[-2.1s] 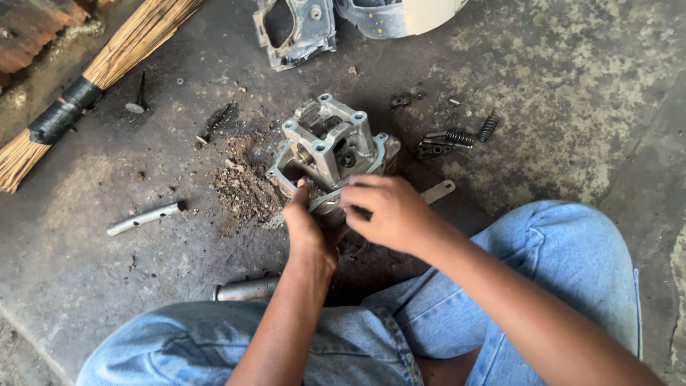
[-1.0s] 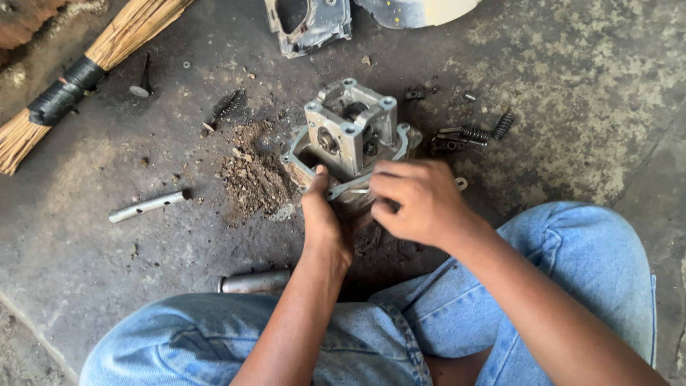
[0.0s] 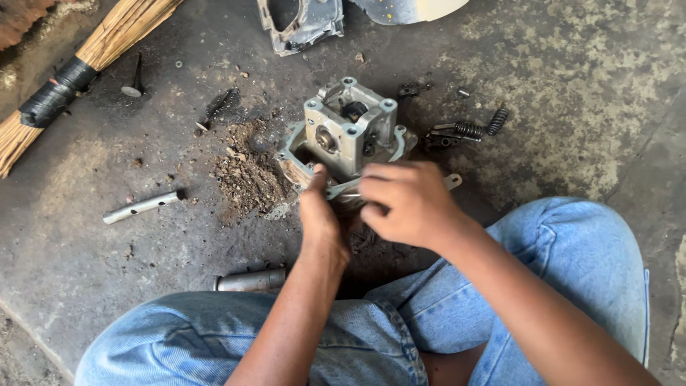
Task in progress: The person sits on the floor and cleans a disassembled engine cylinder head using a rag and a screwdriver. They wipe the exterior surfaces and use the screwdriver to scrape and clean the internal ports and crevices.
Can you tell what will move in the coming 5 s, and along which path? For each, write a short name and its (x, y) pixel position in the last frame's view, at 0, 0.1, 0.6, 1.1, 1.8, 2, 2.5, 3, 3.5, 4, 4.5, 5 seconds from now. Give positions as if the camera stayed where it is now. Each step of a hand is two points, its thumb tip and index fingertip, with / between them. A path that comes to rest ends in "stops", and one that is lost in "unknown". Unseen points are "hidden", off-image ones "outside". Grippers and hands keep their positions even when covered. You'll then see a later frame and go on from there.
green-handled screwdriver: (360, 195) (371, 189) (356, 189) (399, 178) (385, 179) (390, 180) (400, 182) (385, 187) (381, 184) (377, 182) (371, 188) (383, 194)
left hand: (315, 167)/(343, 167) (317, 168)/(345, 166) (310, 167)/(341, 164) (314, 170)/(340, 169) (314, 169)/(342, 166) (314, 169)/(343, 165) (305, 171)/(344, 172) (303, 170)/(340, 171) (306, 164)/(336, 172) (302, 163)/(332, 173) (303, 161)/(330, 173) (306, 163)/(324, 175)
right hand: (376, 198)/(383, 198) (385, 190)/(390, 190) (372, 194)/(372, 192) (394, 181)/(398, 180) (384, 190)/(387, 195) (363, 217)/(365, 219) (396, 187)/(396, 185) (384, 191)/(382, 184) (375, 203)/(380, 195) (380, 191)/(384, 187) (378, 202)/(382, 195) (377, 198)/(376, 193)

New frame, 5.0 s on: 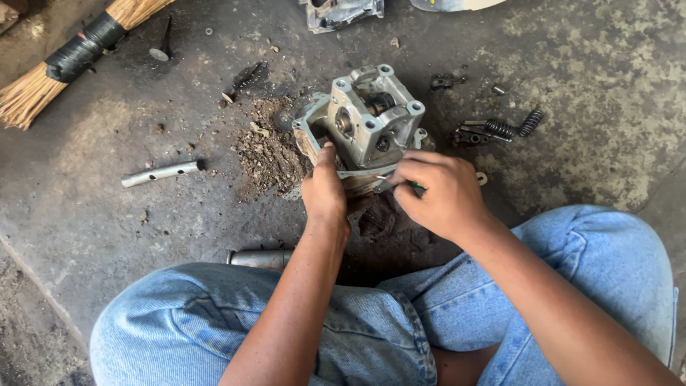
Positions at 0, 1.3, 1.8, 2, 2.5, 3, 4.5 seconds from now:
green-handled screwdriver: (403, 183) (418, 177) (408, 174) (411, 176) (406, 176) (419, 173) (429, 174)
left hand: (326, 146)/(341, 161) (328, 145)/(358, 160) stops
right hand: (398, 187)/(396, 181) (415, 179)/(414, 173) (413, 184)/(416, 179) (407, 180)/(412, 179) (401, 175)/(410, 174) (415, 175)/(420, 171) (430, 174)/(427, 172)

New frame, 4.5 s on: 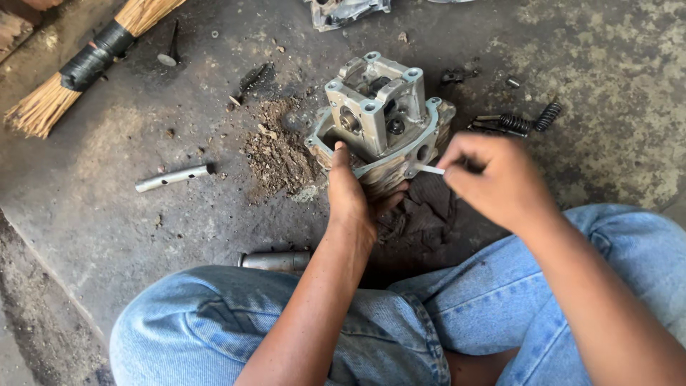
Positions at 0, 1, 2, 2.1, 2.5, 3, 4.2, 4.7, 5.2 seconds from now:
metal engine cylinder head: (376, 124) (382, 123) (382, 118) (382, 119) (384, 118) (384, 119) (386, 115) (375, 101) (372, 98)
green-handled screwdriver: (445, 172) (440, 177) (433, 185) (434, 184) (434, 184) (430, 191) (425, 190) (447, 170) (436, 164)
left hand: (339, 146)/(375, 153) (340, 142)/(379, 150) (339, 139)/(382, 145) (339, 139)/(381, 145) (340, 138)/(381, 146) (340, 139)/(379, 144) (342, 135)/(380, 140) (326, 119)/(374, 124) (321, 107)/(368, 122)
right hand: (446, 172)/(443, 170) (426, 181)/(424, 171) (425, 190)/(429, 181) (426, 189)/(429, 181) (424, 189)/(428, 181) (420, 194)/(422, 186) (420, 189)/(422, 181) (436, 173)/(435, 160) (424, 163)/(421, 151)

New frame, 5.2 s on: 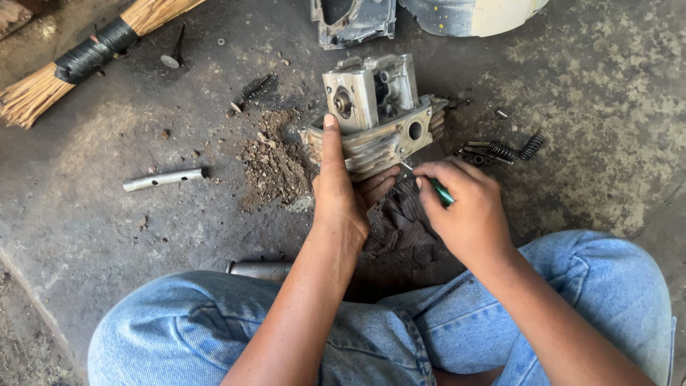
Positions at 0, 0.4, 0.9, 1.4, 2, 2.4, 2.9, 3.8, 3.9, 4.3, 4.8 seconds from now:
metal engine cylinder head: (373, 118) (372, 118) (371, 112) (367, 111) (367, 112) (368, 111) (366, 110) (371, 112) (373, 113) (368, 106) (396, 121)
green-handled screwdriver: (431, 183) (427, 178) (428, 180) (428, 174) (425, 177) (421, 179) (412, 183) (407, 174) (402, 175) (437, 158) (438, 190)
left hand: (325, 122)/(367, 140) (327, 122)/(365, 141) (336, 124)/(374, 138) (330, 121)/(366, 137) (321, 119)/(360, 139) (322, 119)/(360, 139) (322, 119)/(360, 140) (324, 126)/(362, 142) (325, 127)/(363, 140) (322, 121)/(366, 137) (391, 135)/(377, 147)
right hand: (420, 182)/(418, 171) (417, 182)/(420, 174) (414, 174)/(415, 169) (414, 170)/(411, 157) (414, 175)/(414, 166) (414, 177)/(417, 173) (405, 183)/(410, 181) (405, 182)/(407, 186) (408, 180)/(410, 184) (436, 166)/(438, 173) (422, 192)/(426, 191)

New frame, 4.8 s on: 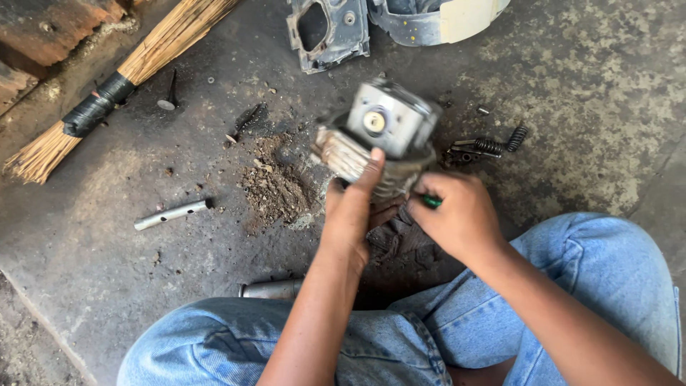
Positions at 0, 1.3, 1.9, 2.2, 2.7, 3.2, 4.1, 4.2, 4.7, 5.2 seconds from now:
metal engine cylinder head: (378, 139) (412, 135) (393, 123) (397, 118) (402, 128) (395, 122) (408, 126) stops
green-handled screwdriver: (428, 198) (470, 183) (454, 161) (445, 149) (430, 128) hidden hidden hidden hidden hidden
left hand: (374, 154)/(365, 165) (411, 169)/(393, 158) (406, 176)/(390, 157) (413, 179)/(396, 156) (418, 175)/(396, 150) (429, 176)/(391, 149) (427, 173)/(391, 142) (426, 173)/(399, 146) (428, 171)/(395, 145) (430, 173)/(392, 143)
right hand: (413, 203)/(417, 201) (463, 190)/(465, 190) (400, 143)/(404, 141) (397, 140)/(402, 139) (419, 127)/(418, 123) (407, 121)/(408, 118) (427, 116)/(426, 112) (427, 115)/(425, 109) (428, 113)/(430, 110) (433, 114)/(431, 111)

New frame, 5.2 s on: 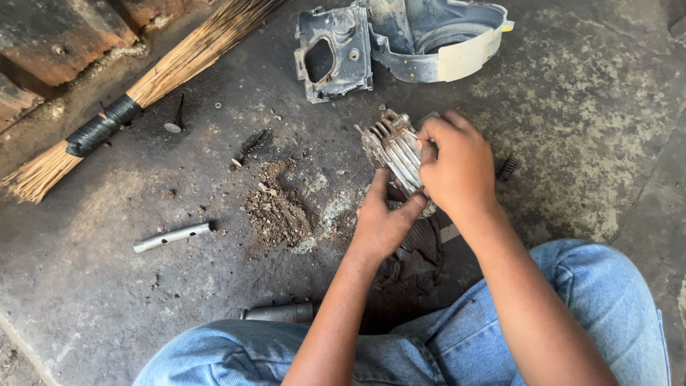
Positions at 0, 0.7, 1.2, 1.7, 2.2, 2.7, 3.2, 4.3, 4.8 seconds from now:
green-handled screwdriver: hidden (427, 150) (422, 151) (407, 148) hidden hidden hidden (412, 118) (418, 147)
left hand: (424, 198)/(387, 169) (427, 199)/(396, 173) (426, 200)/(397, 173) (426, 199)/(403, 173) (426, 200)/(400, 170) (424, 201)/(387, 166) (423, 200)/(393, 170) (425, 197)/(387, 163) (424, 195)/(405, 168)
right hand: (428, 145)/(427, 141) (427, 152)/(424, 149) (418, 153)/(420, 146) (413, 151)/(415, 147) (411, 153)/(402, 141) (410, 153)/(404, 144) (407, 153)/(406, 148) (416, 134)/(422, 131) (410, 148)/(406, 133)

